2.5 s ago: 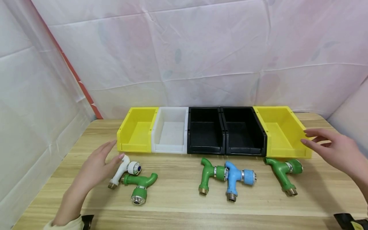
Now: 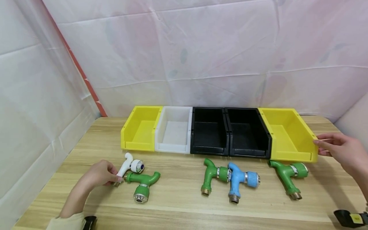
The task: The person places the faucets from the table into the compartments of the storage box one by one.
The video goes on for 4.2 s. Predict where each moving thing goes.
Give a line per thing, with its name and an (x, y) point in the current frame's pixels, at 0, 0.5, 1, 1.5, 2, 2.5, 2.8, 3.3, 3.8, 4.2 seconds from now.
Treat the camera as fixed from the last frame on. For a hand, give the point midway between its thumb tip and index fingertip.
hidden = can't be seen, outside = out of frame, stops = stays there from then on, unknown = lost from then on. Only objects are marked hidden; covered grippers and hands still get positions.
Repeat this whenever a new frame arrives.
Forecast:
white faucet: (128, 165) (128, 166) (124, 165) (122, 159) (125, 150) (130, 141) (134, 138) (136, 132) (138, 127) (140, 123)
left hand: (122, 183) (120, 184) (116, 183) (115, 178) (120, 169) (127, 159) (132, 155) (134, 149) (137, 142) (140, 138)

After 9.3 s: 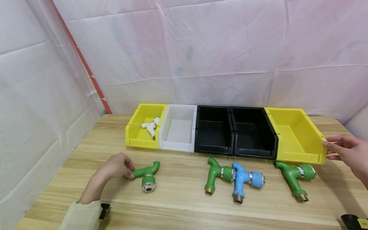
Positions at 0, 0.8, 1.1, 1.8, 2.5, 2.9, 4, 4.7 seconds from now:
green faucet: (148, 174) (148, 173) (148, 172) (146, 168) (143, 155) (144, 150) (153, 135) (161, 130)
left hand: (136, 177) (136, 182) (136, 181) (136, 178) (134, 171) (136, 167) (149, 152) (159, 147)

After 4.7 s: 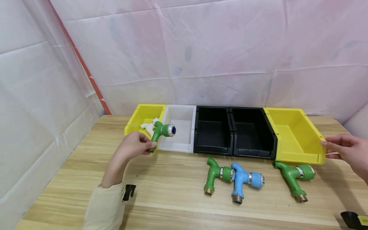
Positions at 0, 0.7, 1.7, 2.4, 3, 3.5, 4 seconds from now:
green faucet: (160, 130) (168, 128) (177, 125) (178, 124) (180, 129) stops
left hand: (158, 147) (167, 143) (180, 138) (182, 137) stops

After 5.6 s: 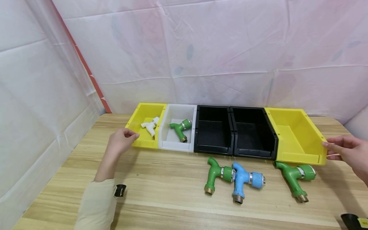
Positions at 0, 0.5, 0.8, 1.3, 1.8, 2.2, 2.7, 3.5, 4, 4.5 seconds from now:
left hand: (140, 137) (131, 141) stops

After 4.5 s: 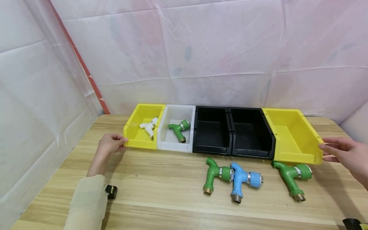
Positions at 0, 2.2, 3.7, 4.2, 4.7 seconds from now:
right hand: (330, 142) (318, 171) (312, 176) unknown

